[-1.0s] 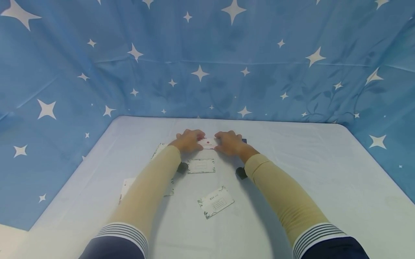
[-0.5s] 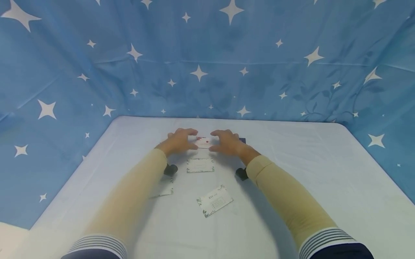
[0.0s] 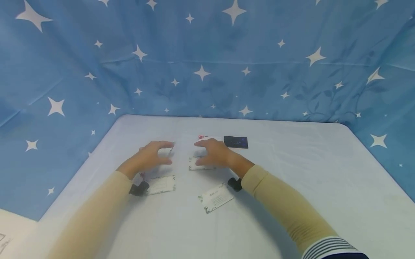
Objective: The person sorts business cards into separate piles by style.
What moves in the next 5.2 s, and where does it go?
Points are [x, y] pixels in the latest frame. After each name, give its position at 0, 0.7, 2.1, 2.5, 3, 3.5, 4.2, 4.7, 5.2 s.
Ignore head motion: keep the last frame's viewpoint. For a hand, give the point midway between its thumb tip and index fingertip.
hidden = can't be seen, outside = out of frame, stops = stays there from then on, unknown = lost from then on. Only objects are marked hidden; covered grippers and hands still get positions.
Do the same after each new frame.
white card with red flowers: hidden [134, 192] [150, 180] [149, 180] [149, 174] [161, 168] [191, 152] [206, 143] [210, 141]
left hand: [175, 152] [151, 171] [146, 178] [143, 178] [142, 174] [153, 168] [182, 150] [198, 142] [203, 138]
right hand: [198, 153] [148, 200] [164, 183] [167, 180] [165, 176] [173, 165] [205, 150] [219, 144] [222, 141]

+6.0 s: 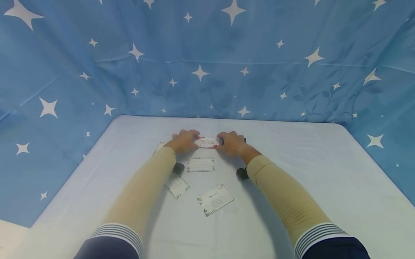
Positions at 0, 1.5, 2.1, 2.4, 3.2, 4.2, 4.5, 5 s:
white card with green leaf border: [200, 165] [200, 165] [201, 166] [201, 166] [199, 165] [181, 140] stops
left hand: [202, 140] [199, 153] [195, 164] [195, 164] [193, 161] [177, 138] stops
right hand: [220, 142] [214, 156] [213, 166] [213, 165] [212, 161] [195, 138] stops

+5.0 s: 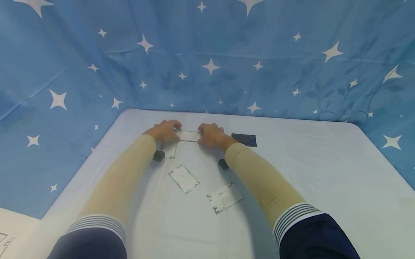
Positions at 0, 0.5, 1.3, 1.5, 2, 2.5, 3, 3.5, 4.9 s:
white card with green leaf border: [170, 150] [171, 149] [179, 154] [181, 154] [184, 148] [193, 137] stops
left hand: [183, 132] [171, 139] [172, 153] [174, 152] [177, 145] [186, 135] [184, 133] [183, 132] [182, 174]
right hand: [202, 134] [187, 149] [190, 154] [192, 153] [197, 147] [204, 136] [203, 134] [202, 134] [198, 179]

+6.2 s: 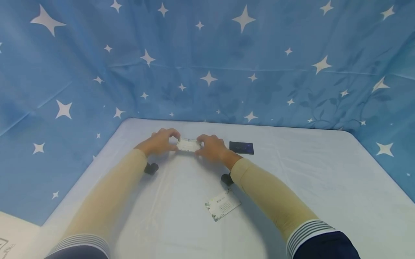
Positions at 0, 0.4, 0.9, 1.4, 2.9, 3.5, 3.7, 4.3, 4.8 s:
white card with green leaves and heading: [222, 204] [222, 204] [222, 204] [222, 204] [222, 204] [217, 203] [217, 202] [214, 183] [205, 164]
left hand: [181, 144] [181, 142] [182, 142] [183, 142] [207, 187] [207, 187] [207, 188] [209, 186] [200, 166]
right hand: [199, 146] [199, 144] [200, 143] [200, 144] [229, 197] [227, 197] [230, 198] [228, 185] [217, 165]

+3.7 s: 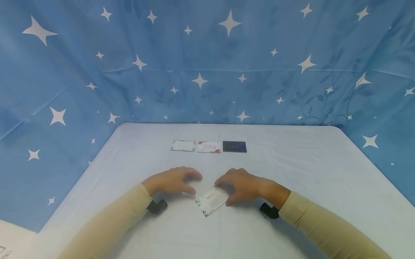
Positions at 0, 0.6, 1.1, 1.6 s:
white card with green leaves and heading: [212, 200] [208, 182] [199, 164] [186, 147]
left hand: [201, 186] [202, 184] [194, 166] [182, 146]
right hand: [223, 195] [221, 183] [210, 164] [197, 147]

